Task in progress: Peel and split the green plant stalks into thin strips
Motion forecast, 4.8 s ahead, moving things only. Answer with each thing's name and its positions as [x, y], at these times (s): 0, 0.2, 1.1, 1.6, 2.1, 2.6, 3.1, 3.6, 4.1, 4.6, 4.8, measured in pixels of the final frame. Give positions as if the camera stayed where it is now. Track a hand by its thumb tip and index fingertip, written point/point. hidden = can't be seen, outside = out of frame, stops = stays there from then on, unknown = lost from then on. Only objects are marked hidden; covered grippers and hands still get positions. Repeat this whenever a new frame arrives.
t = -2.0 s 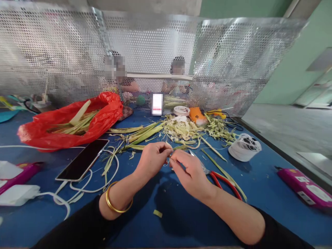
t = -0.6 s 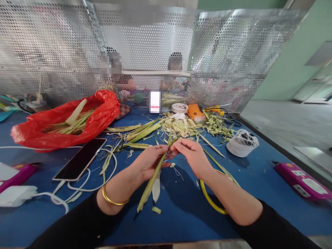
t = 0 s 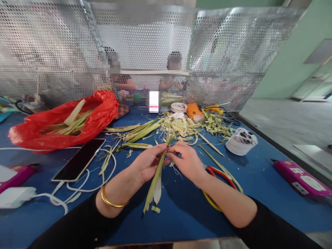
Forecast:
bunch of pale green leaf strips: [157, 176] [157, 177] [170, 183] [161, 196] [172, 197] [170, 199] [169, 201] [165, 204] [164, 204] [163, 204] [162, 200]
left hand: [168, 146]/[168, 147] [167, 147]/[169, 148] [177, 171]/[176, 164] [165, 184]/[168, 180] [166, 165]/[166, 165] [163, 162]/[163, 164] [159, 162]/[158, 167] [171, 161]/[170, 162] [172, 167]/[171, 168] [172, 164]/[171, 166] [171, 159]/[168, 160]
right hand: [168, 154]/[168, 158] [171, 149]/[173, 154] [176, 142]/[178, 146] [169, 157]/[170, 163] [173, 160]/[173, 165] [169, 162]/[169, 163] [168, 168]/[166, 163] [171, 162]/[168, 155] [168, 154]/[161, 149] [173, 162]/[171, 164] [171, 158]/[171, 160]

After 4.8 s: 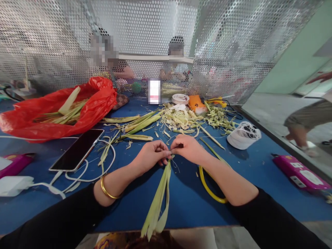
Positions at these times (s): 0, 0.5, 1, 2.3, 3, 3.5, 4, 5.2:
bunch of pale green leaf strips: [162, 191] [160, 191] [161, 187] [160, 181] [159, 180] [158, 181] [156, 182] [156, 184]
left hand: [172, 152]/[168, 152] [169, 155]/[167, 153] [162, 153]/[167, 154] [167, 148]/[164, 151] [166, 147]/[164, 150] [156, 148]/[155, 151] [159, 147]/[157, 150] [166, 143]/[162, 150]
right hand: [172, 151]/[172, 153] [172, 156]/[170, 157] [172, 152]/[166, 151] [169, 150]/[171, 152] [170, 148]/[168, 148] [178, 151]/[179, 154] [169, 146]/[171, 152] [167, 147]/[169, 152]

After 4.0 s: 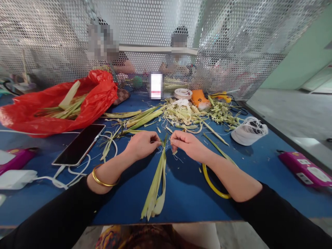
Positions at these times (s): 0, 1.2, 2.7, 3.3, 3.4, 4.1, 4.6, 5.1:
left hand: [161, 143]/[159, 145] [168, 138]/[165, 145] [169, 147]/[170, 149] [169, 143]/[168, 143] [169, 144]/[168, 143] [169, 145]/[172, 141] [166, 145]/[172, 141] [162, 141]/[161, 144]
right hand: [171, 142]/[173, 147] [170, 142]/[172, 147] [172, 145]/[169, 146] [170, 146]/[172, 148] [170, 147]/[172, 149] [172, 145]/[168, 137] [173, 146]/[166, 140] [173, 147]/[163, 138]

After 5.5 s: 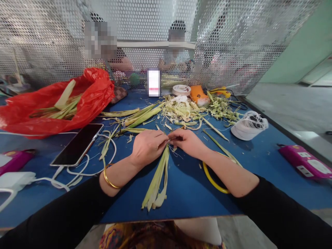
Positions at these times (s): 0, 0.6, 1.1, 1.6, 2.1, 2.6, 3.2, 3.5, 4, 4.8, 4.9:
bunch of pale green leaf strips: [160, 172] [160, 171] [160, 170] [159, 171] [164, 173] [165, 168] [170, 165] [188, 146] [203, 136] [208, 136] [207, 137]
left hand: [167, 139]/[167, 142] [167, 139]/[166, 141] [164, 138]/[164, 140] [160, 138]/[159, 141] [166, 135]/[163, 140] [166, 136]/[163, 140] [176, 137]/[173, 141] [164, 125]/[161, 131] [173, 126]/[171, 126] [180, 135]/[186, 120] [181, 124]/[186, 114]
right hand: [170, 142]/[167, 142] [170, 141]/[167, 139] [172, 140]/[175, 142] [170, 139]/[171, 143] [170, 137]/[174, 141] [169, 139]/[169, 137] [174, 131]/[174, 135] [203, 108]/[203, 112] [223, 96]/[227, 100] [223, 96]/[228, 95] [221, 97]/[227, 96]

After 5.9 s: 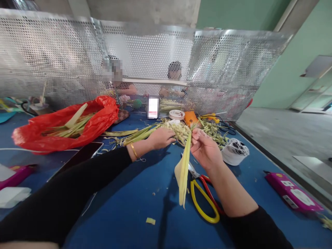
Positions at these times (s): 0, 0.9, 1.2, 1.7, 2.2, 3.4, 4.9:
bunch of pale green leaf strips: [185, 163] [182, 167] [179, 167] [147, 176] [139, 178] hidden [138, 175]
scissors with red and yellow handles: [198, 182] [198, 182] [198, 182] [198, 182] [198, 182] [170, 199] [181, 181]
left hand: [175, 140]/[174, 139] [173, 145]/[170, 140] [174, 135]/[175, 137] [166, 150]/[165, 153] [160, 149]/[155, 156] unknown
right hand: [194, 132]/[198, 132] [193, 133]/[196, 134] [190, 133]/[191, 135] [169, 149]/[168, 152] [161, 166]/[158, 166] [192, 182]/[159, 188] [154, 153]/[158, 157]

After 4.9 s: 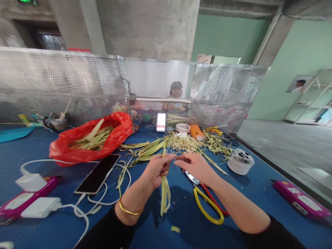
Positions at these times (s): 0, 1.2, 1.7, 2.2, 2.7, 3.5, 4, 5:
bunch of pale green leaf strips: [164, 180] [175, 182] [175, 184] [175, 183] [177, 180] [177, 182] [181, 175] [171, 148]
left hand: [177, 155]/[175, 158] [188, 164]/[187, 160] [185, 164]/[186, 163] [182, 162]/[185, 164] [185, 166]/[186, 165] [186, 166]/[184, 166] [178, 154]/[180, 156] [185, 167]/[189, 171]
right hand: [176, 161]/[178, 165] [182, 152]/[182, 155] [181, 153]/[182, 155] [181, 154]/[182, 153] [182, 149]/[182, 150] [180, 151]/[181, 154] [181, 158]/[175, 159] [178, 158]/[177, 158]

